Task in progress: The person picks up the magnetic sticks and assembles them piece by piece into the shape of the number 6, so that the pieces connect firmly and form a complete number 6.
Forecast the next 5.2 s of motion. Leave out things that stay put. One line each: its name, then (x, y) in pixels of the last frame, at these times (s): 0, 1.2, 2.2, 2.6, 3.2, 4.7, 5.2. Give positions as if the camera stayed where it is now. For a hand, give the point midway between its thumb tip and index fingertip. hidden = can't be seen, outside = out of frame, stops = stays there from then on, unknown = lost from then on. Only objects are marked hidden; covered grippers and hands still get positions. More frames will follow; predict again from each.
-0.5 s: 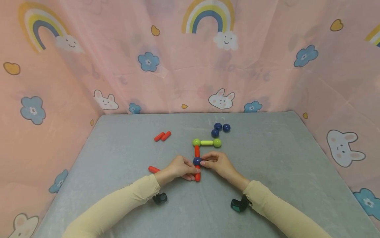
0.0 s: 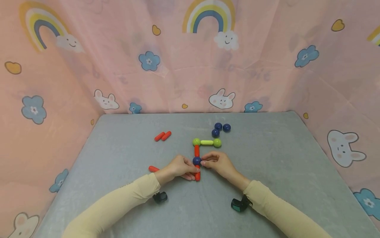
dark blue magnetic ball: (227, 128) (227, 128) (227, 128) (227, 128) (226, 127) (220, 153) (206, 175)
right hand: (207, 161) (222, 141) (234, 124) (232, 124) (231, 125) (225, 151) (211, 173)

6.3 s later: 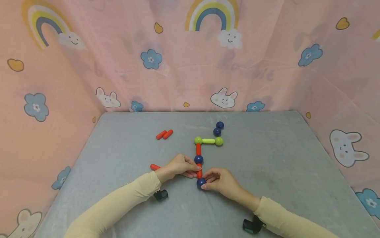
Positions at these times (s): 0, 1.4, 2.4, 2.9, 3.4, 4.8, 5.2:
left hand: (205, 170) (205, 169) (202, 174) (198, 182) (201, 185) (163, 166) (162, 167)

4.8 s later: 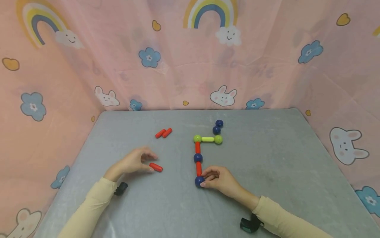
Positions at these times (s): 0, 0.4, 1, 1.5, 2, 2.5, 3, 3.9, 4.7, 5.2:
red magnetic stick: (156, 167) (157, 165) (177, 160) (185, 164) (185, 165) (187, 161) (208, 151) (213, 157) stops
left hand: (162, 164) (161, 166) (180, 162) (188, 165) (188, 164) (191, 162) (211, 152) (217, 158) (203, 174) (205, 181)
right hand: (206, 180) (207, 180) (207, 180) (207, 179) (207, 180) (207, 179) (207, 179) (207, 179) (207, 179) (217, 158)

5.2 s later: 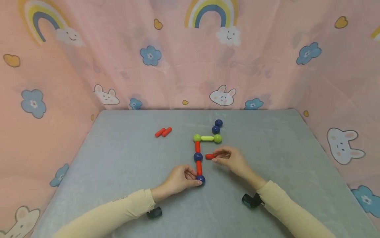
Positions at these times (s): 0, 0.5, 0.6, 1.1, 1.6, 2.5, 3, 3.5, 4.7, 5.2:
red magnetic stick: (167, 132) (167, 132) (167, 132) (167, 132) (167, 132) (167, 132) (167, 132) (166, 131) (167, 131) (174, 125)
right hand: (217, 157) (218, 156) (218, 156) (217, 156) (215, 156) (187, 122) (176, 123) (175, 127) (175, 130) (182, 125)

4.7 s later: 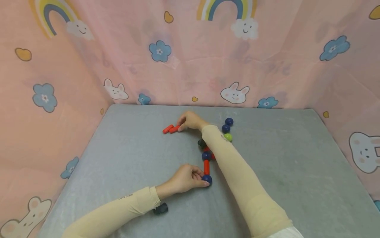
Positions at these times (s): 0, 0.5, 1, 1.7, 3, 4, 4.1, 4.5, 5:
red magnetic stick: (175, 129) (183, 123) (214, 140) (225, 176) (221, 182) stops
left hand: (211, 181) (211, 181) (211, 181) (212, 182) (212, 182) (212, 182) (211, 182) (212, 159) (221, 155)
right hand: (184, 128) (191, 124) (222, 140) (233, 179) (229, 183) stops

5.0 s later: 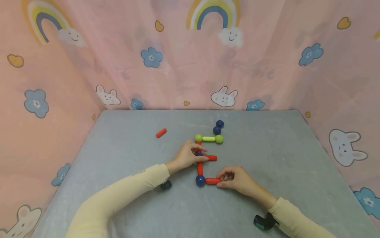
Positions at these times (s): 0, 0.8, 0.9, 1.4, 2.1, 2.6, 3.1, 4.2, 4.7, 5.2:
dark blue magnetic ball: (217, 131) (217, 131) (217, 131) (217, 131) (218, 129) (229, 137) (226, 153) (224, 155) stops
right hand: (221, 181) (224, 177) (225, 172) (226, 131) (223, 127) (234, 136) (231, 151) stops

